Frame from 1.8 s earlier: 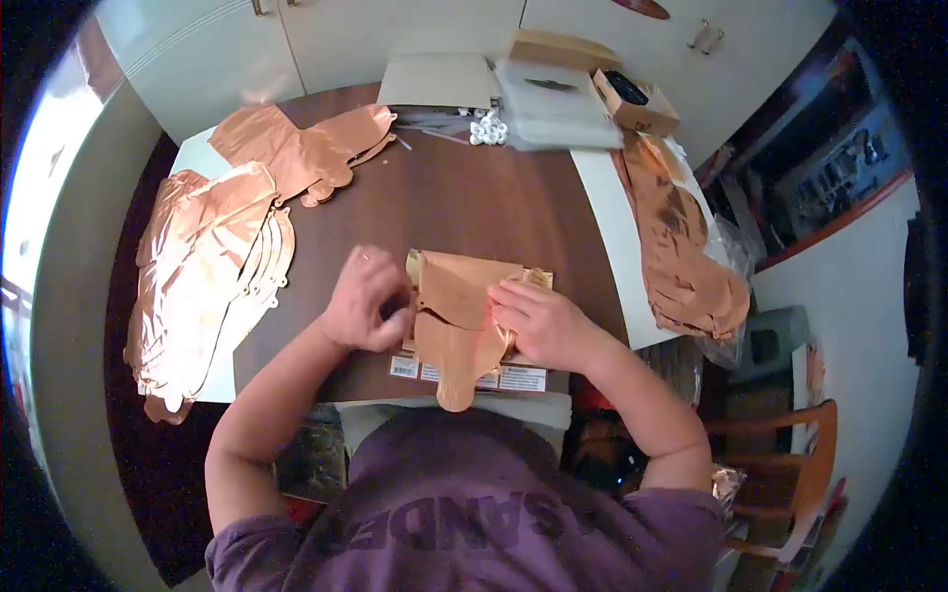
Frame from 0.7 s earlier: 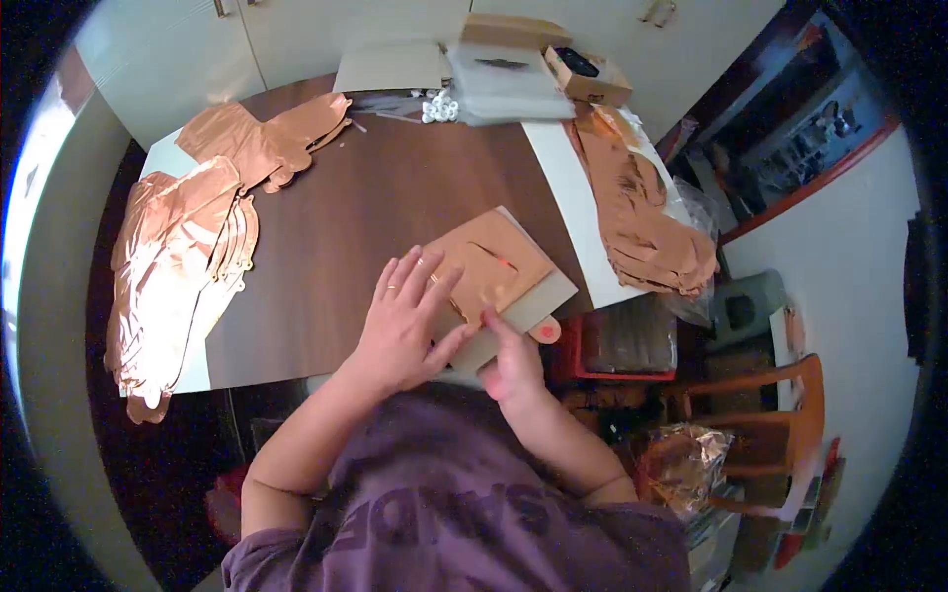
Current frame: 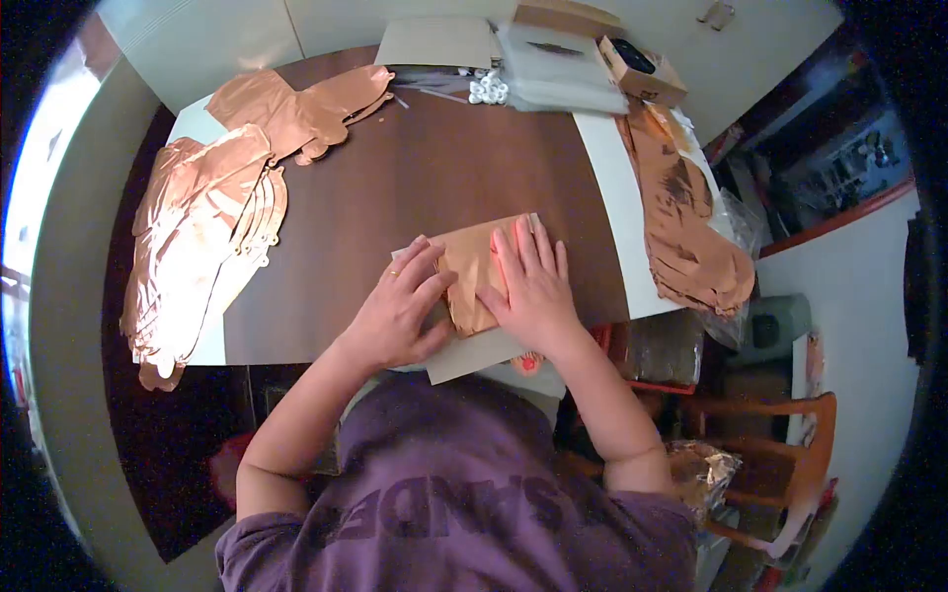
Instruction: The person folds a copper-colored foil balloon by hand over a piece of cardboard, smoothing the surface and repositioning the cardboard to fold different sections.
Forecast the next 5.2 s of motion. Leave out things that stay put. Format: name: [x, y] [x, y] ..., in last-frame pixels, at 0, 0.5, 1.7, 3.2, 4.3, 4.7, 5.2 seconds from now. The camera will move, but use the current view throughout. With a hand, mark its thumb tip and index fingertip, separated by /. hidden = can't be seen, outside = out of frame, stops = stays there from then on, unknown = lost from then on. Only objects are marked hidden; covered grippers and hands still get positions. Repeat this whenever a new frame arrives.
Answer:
folded copper foil balloon: [476, 275] [457, 282] [456, 285] [455, 294] [463, 295] [475, 291] [471, 290]
grey cardboard backing card: [483, 349] [454, 348] [438, 345] stops
left hand: [443, 322]/[452, 277] [427, 294]/[426, 251] [456, 326]/[444, 256] [429, 372]/[397, 289] [410, 350]/[415, 293] [392, 307]/[382, 272] [424, 287]/[409, 245]
right hand: [478, 287]/[504, 231] [475, 290]/[505, 238] [446, 295]/[466, 236] unknown

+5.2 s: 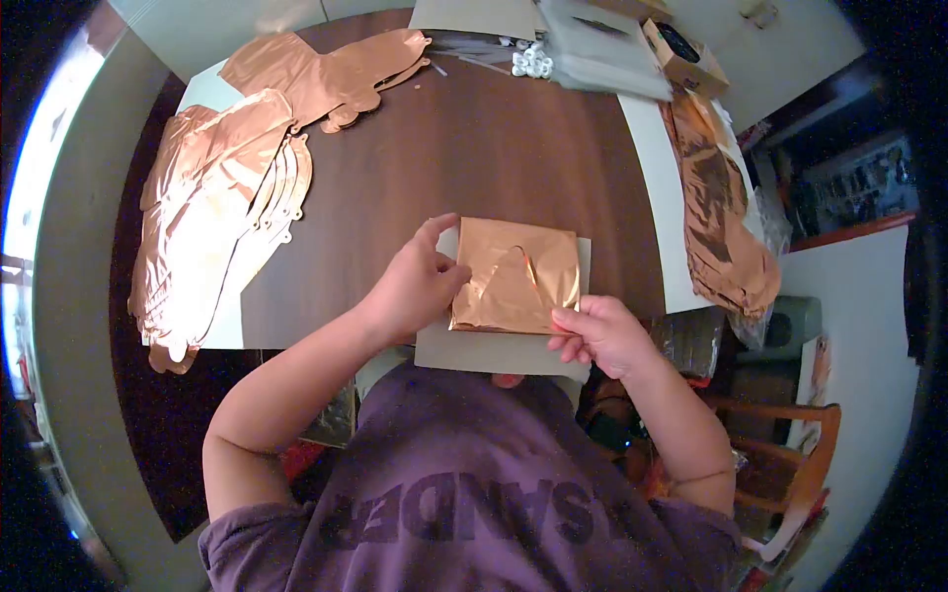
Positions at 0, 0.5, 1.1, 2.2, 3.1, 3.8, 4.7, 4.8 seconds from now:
left hand: [466, 272]/[448, 223] [462, 267]/[448, 217] [456, 255]/[446, 204] [460, 253]/[452, 206] [459, 290]/[475, 241] [457, 286]/[470, 236] stops
right hand: [554, 309]/[555, 326] [556, 308]/[540, 319] [555, 331]/[577, 327] [472, 378]/[506, 309] [472, 371]/[488, 309] [454, 272]/[487, 215] [584, 305]/[606, 265] [580, 289]/[602, 247]

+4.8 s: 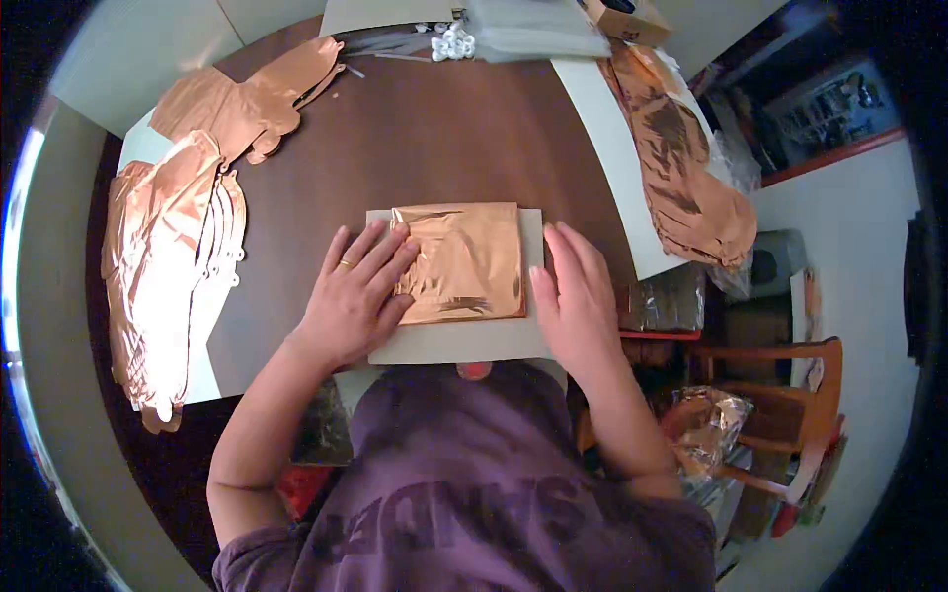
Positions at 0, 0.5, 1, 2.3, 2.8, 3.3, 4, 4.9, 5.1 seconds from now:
folded copper foil balloon: [459, 263] [464, 268] [455, 269] [476, 272] [474, 279] [472, 299] [466, 304] [455, 325] [452, 328]
grey cardboard backing card: [459, 340] [459, 340] [459, 340] [479, 358] [475, 361] [478, 377] [487, 382] [482, 393] [483, 398]
left hand: [401, 299]/[412, 242] [471, 297]/[454, 223] [451, 302]/[430, 219] [478, 325]/[471, 228] [474, 331]/[466, 235] [468, 360]/[468, 261] [464, 364]/[460, 260] [488, 266]/[456, 245] [467, 243]/[453, 254]
right hand: [535, 277]/[551, 228] [464, 265]/[490, 204] [465, 266]/[494, 204] [551, 322]/[536, 329] [538, 324]/[529, 333] [541, 347]/[529, 349] [565, 376]/[520, 350] [497, 364]/[500, 347] [500, 364]/[502, 348]

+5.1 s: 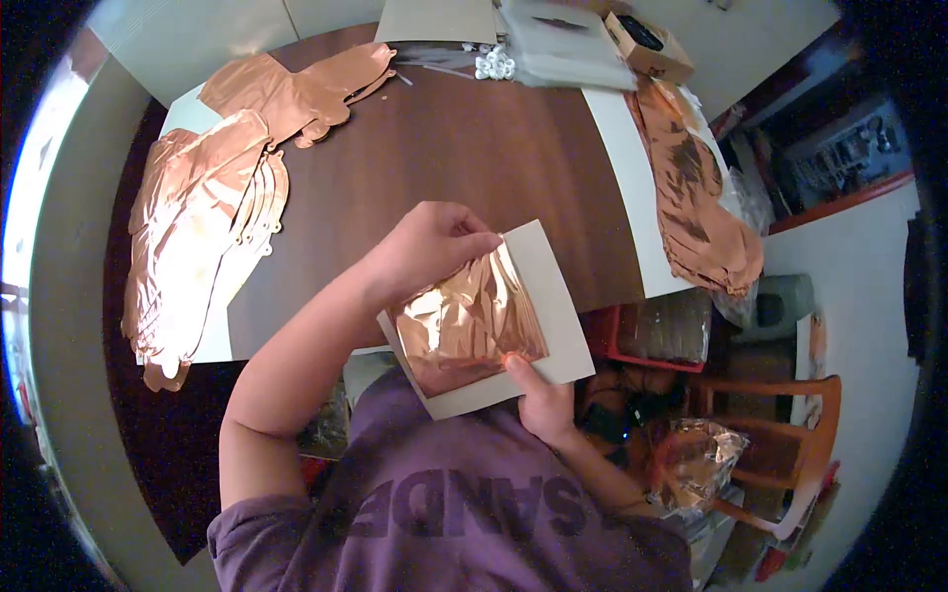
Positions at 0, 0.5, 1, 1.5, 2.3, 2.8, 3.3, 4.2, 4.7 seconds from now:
folded copper foil balloon: [470, 317] [485, 304] [487, 298] [490, 288] [479, 273] [465, 280] [464, 277] [478, 284] [478, 277]
grey cardboard backing card: [492, 385] [504, 379] [505, 371] [496, 360] [464, 345] [464, 345] [464, 345] [479, 349] [442, 324]
left hand: [493, 239]/[479, 249] [479, 251]/[463, 255] [453, 252]/[449, 233] [486, 332]/[482, 253] [472, 315]/[476, 235] [441, 322]/[451, 228] [467, 321]/[457, 236] [393, 264]/[409, 208] [411, 286]/[437, 237]
right hand: [510, 357]/[514, 343] [529, 351]/[526, 346] [534, 335]/[533, 320] [519, 330]/[524, 322] [500, 287]/[503, 259] [460, 287]/[491, 224] [459, 288]/[483, 222] [560, 343]/[550, 342] [490, 355]/[496, 303]

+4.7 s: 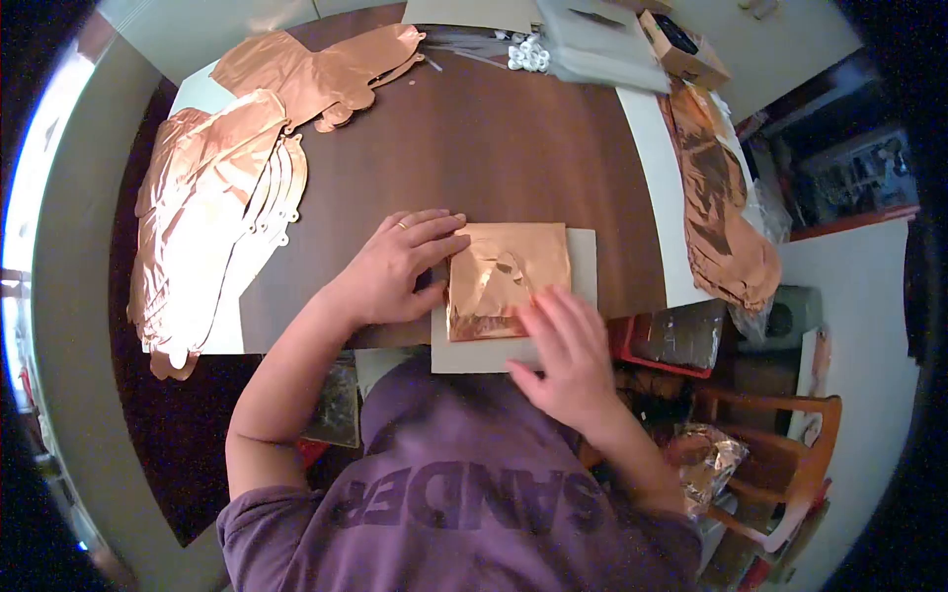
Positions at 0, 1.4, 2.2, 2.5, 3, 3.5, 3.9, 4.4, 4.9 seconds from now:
left hand: [437, 286]/[467, 237] [466, 262]/[440, 198] [465, 289]/[485, 245] [465, 288]/[474, 231] [457, 286]/[467, 225] [447, 336]/[447, 235] [447, 327]/[439, 236] [488, 314]/[478, 219] [493, 287]/[479, 210]
right hand: [515, 361]/[527, 311] [499, 330]/[486, 290] [481, 331]/[480, 293] [485, 335]/[480, 297] [456, 277]/[481, 217] [454, 281]/[483, 205] [447, 279]/[473, 208] [446, 271]/[463, 208] [474, 275]/[506, 213]

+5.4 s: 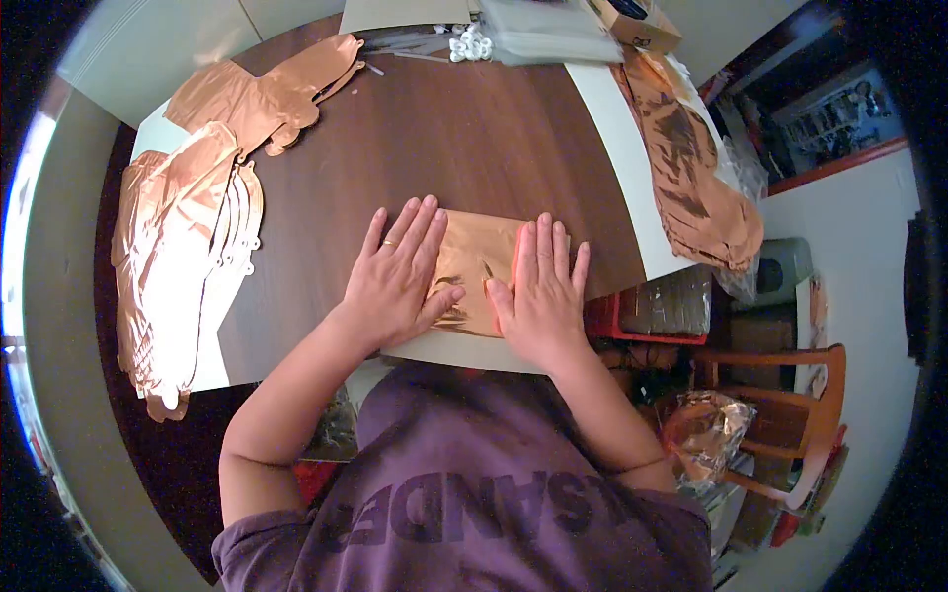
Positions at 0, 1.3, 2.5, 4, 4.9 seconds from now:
folded copper foil balloon: [477, 274] [478, 271] [462, 262] [447, 258] [448, 245]
grey cardboard backing card: [468, 351] [665, 215] [438, 248] [418, 247] [418, 247]
left hand: [458, 289]/[438, 213] [485, 302]/[463, 208] [428, 333]/[422, 256] [412, 331]/[408, 297] [410, 309]/[415, 279]
right hand: [493, 280]/[534, 224] [719, 272]/[711, 268] [483, 208]/[475, 174] [485, 273]/[477, 216] [486, 273]/[478, 250]

